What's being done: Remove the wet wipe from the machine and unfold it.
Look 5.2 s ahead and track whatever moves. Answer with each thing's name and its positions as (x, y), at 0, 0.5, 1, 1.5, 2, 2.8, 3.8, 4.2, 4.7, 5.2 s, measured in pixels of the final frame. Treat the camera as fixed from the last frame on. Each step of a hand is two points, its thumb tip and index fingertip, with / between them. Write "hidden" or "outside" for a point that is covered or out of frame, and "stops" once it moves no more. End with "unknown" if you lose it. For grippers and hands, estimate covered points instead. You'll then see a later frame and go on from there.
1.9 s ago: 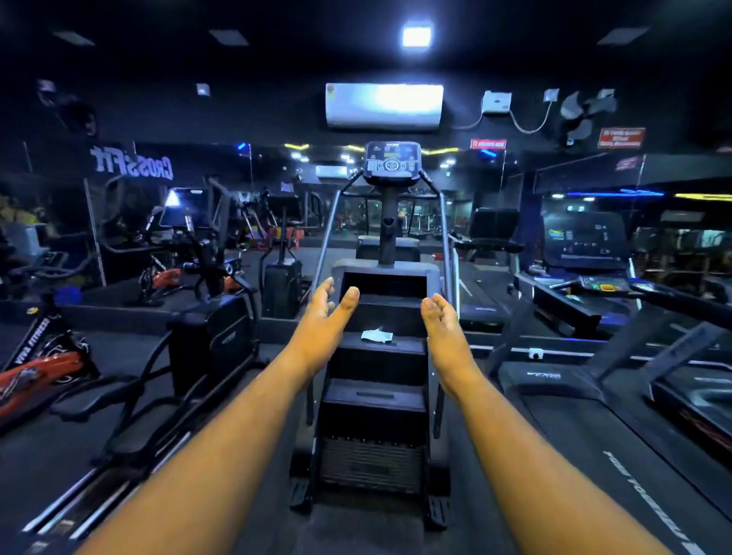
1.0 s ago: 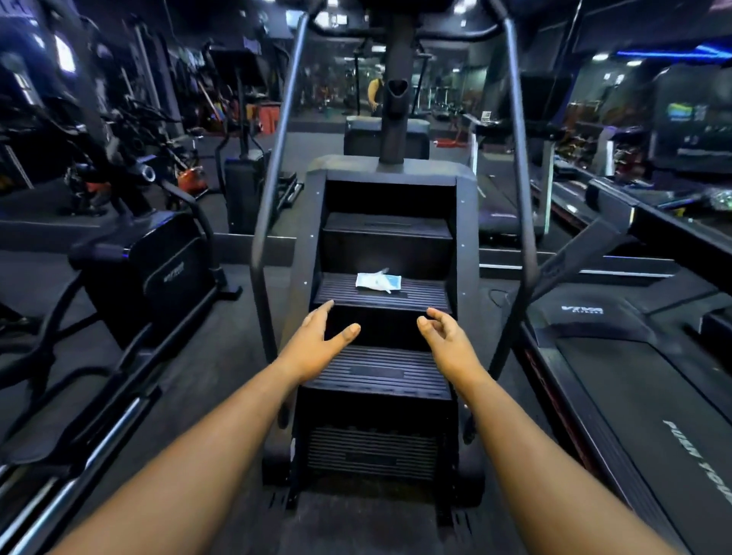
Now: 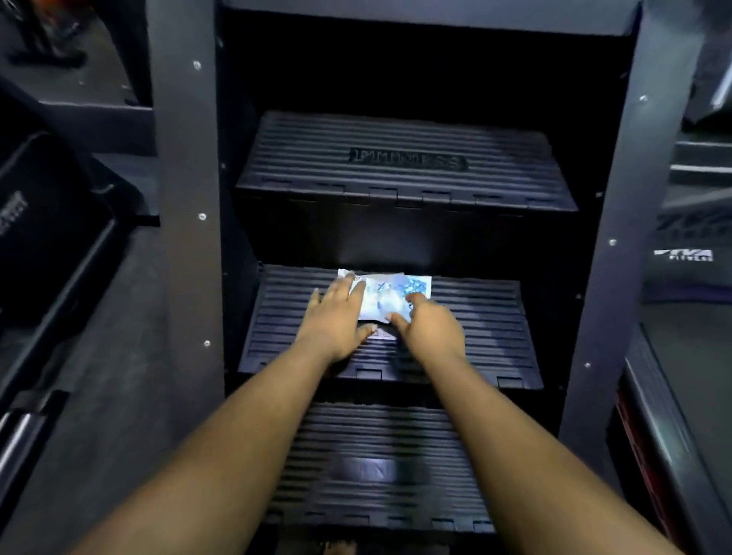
white wet wipe: (392, 296) (412, 295) (487, 320) outside hidden hidden hidden hidden hidden hidden
left hand: (375, 323)/(360, 276) (368, 317)/(369, 277) (426, 298)/(436, 334) outside unknown
right hand: (389, 312)/(408, 301) (426, 298)/(430, 304) (493, 322)/(499, 334) outside unknown

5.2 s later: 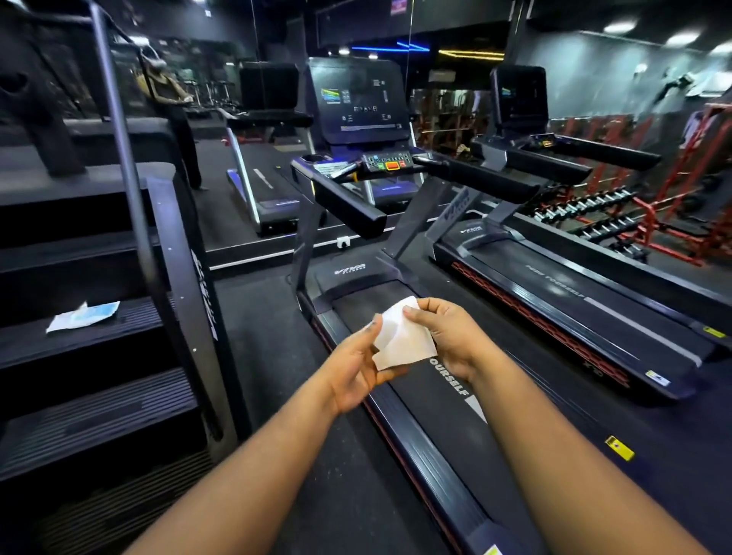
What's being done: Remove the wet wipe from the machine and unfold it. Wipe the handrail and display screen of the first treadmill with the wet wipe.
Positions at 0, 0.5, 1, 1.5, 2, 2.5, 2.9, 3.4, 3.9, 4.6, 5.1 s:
white wet wipe: (403, 335) (393, 339) (367, 303) (363, 298) (345, 305) (322, 297) (343, 255) (358, 236) (367, 200) (370, 210) (376, 212)
left hand: (378, 316)/(403, 329) (371, 317)/(393, 331) (349, 291)/(361, 278) (340, 271)/(364, 285) (334, 284)/(335, 277) (315, 305)/(315, 286) (328, 254)/(329, 223) (354, 230)/(356, 224) (352, 208)/(354, 197) (358, 217)/(376, 203) (341, 213)/(368, 200)
right hand: (403, 309)/(400, 312) (400, 319)/(399, 313) (394, 288)/(387, 281) (382, 277)/(381, 265) (352, 302)/(352, 295) (329, 294)/(328, 297) (353, 251)/(348, 242) (362, 229)/(361, 230) (369, 201)/(368, 201) (358, 215)/(375, 210) (364, 214)/(382, 211)

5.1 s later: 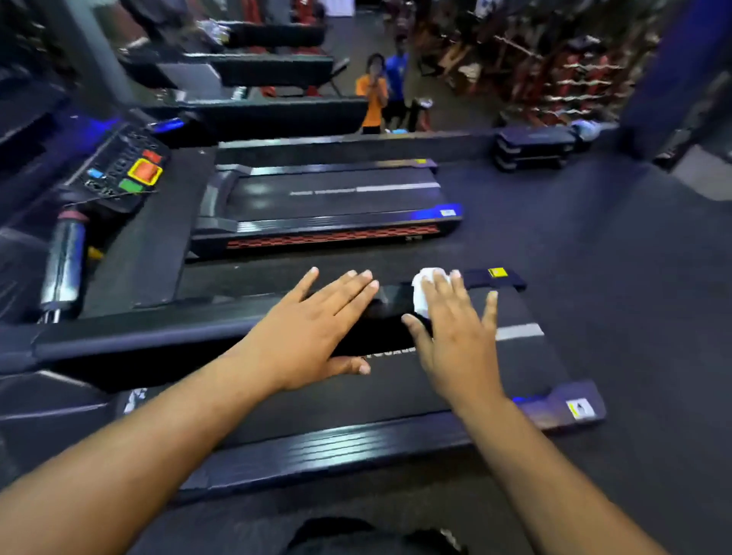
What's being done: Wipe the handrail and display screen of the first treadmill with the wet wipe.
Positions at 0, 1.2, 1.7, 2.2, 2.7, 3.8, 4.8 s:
white wet wipe: (429, 289) (403, 332) (355, 298) (392, 297) (390, 297) (342, 320) (378, 333)
left hand: (368, 364)/(367, 281) (299, 376)/(339, 291) (300, 373)/(339, 292) (297, 372)/(335, 288) (279, 373)/(317, 287) (257, 378)/(297, 294) (262, 375)/(300, 294)
right hand: (411, 314)/(428, 277) (341, 331)/(429, 321) (274, 329)/(368, 284) (327, 329)/(395, 283) (316, 323)/(392, 282) (270, 342)/(370, 309) (365, 333)/(395, 325)

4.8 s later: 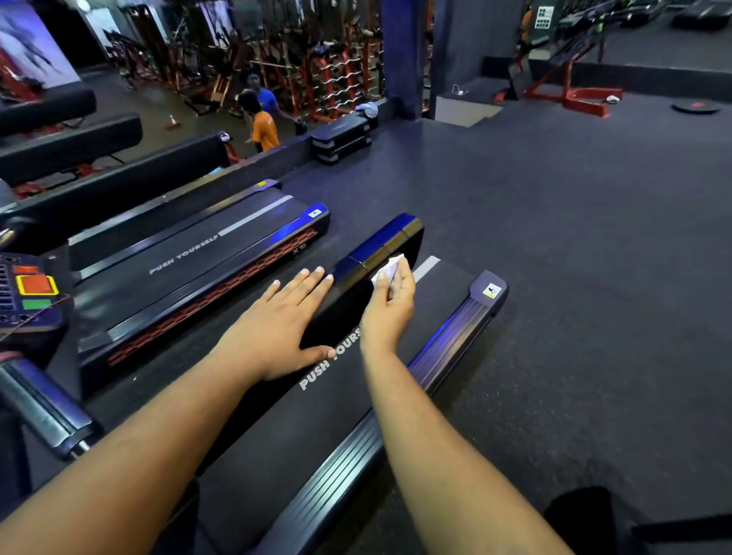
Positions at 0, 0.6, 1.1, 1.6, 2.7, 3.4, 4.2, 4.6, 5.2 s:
white wet wipe: (388, 272) (397, 267) (408, 239) (364, 250) (368, 291) (378, 292) (351, 275) (303, 298) (250, 332)
left hand: (337, 346)/(327, 269) (336, 346)/(327, 268) (336, 346)/(326, 267) (320, 362)/(310, 282) (296, 394)/(287, 303) (303, 403)/(290, 298) (309, 391)/(289, 288) (291, 404)/(263, 304) (221, 471)/(198, 354)
right hand: (381, 277)/(395, 261) (364, 278)/(405, 258) (371, 249)/(404, 228) (340, 276)/(348, 253) (325, 315)/(370, 280) (344, 293)/(383, 286) (301, 322)/(346, 273) (268, 381)/(296, 293) (224, 408)/(254, 317)

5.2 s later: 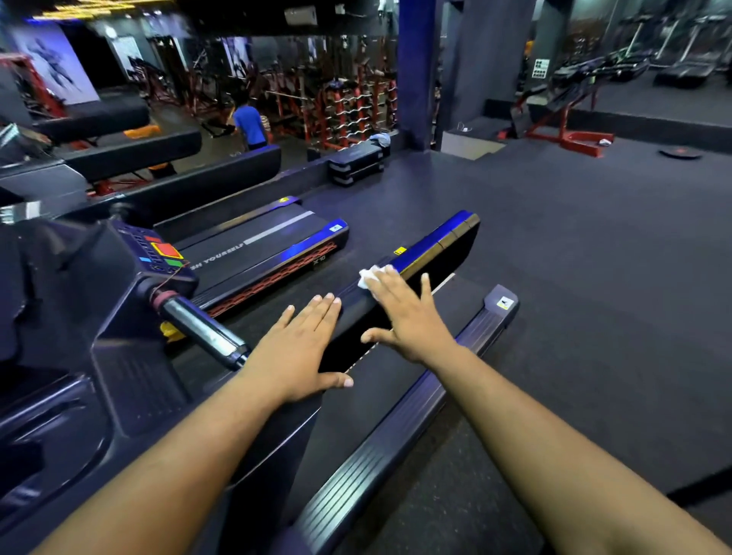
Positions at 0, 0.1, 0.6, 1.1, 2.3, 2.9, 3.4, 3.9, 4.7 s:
white wet wipe: (373, 278) (395, 268) (382, 279) (383, 311) (409, 306) (379, 291) (330, 309) (295, 337) (325, 367)
left hand: (356, 377)/(336, 291) (354, 380)/(333, 295) (347, 388)/(328, 300) (344, 393)/(333, 301) (339, 404)/(333, 300) (358, 379)/(346, 294) (335, 379)/(302, 299) (271, 431)/(229, 339) (287, 437)/(276, 336)
right hand: (359, 330)/(370, 271) (363, 308)/(385, 262) (341, 329)/(375, 277) (332, 344)/(384, 306) (383, 298)/(415, 300) (333, 346)/(373, 289) (323, 370)/(330, 302) (283, 403)/(294, 323) (275, 427)/(330, 357)

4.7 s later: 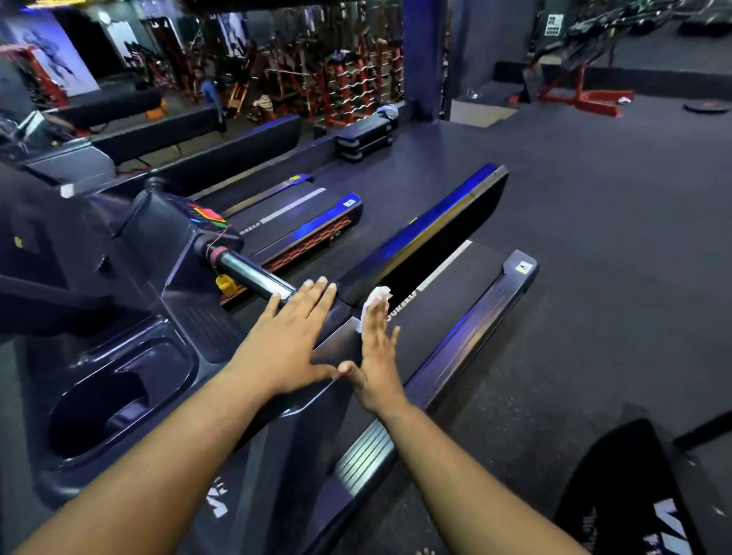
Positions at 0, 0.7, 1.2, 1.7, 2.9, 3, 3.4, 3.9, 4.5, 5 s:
white wet wipe: (375, 304) (352, 287) (298, 332) (292, 333) (236, 384) (261, 383) (267, 402) (263, 400) (252, 353) (85, 466)
left hand: (347, 365)/(330, 277) (337, 359)/(320, 275) (298, 402)/(258, 309) (292, 409)/(241, 314) (237, 462)/(206, 353) (238, 465)/(206, 352) (241, 461)/(209, 349) (239, 460)/(208, 349) (166, 494)/(137, 385) (69, 546)/(41, 407)
right hand: (338, 353)/(376, 299) (308, 364)/(345, 288) (276, 439)/(285, 338) (280, 421)/(282, 331) (188, 496)/(240, 381) (224, 478)/(267, 376) (205, 493)/(269, 396) (207, 488)/(270, 391) (198, 428)/(251, 338) outside/(99, 449)

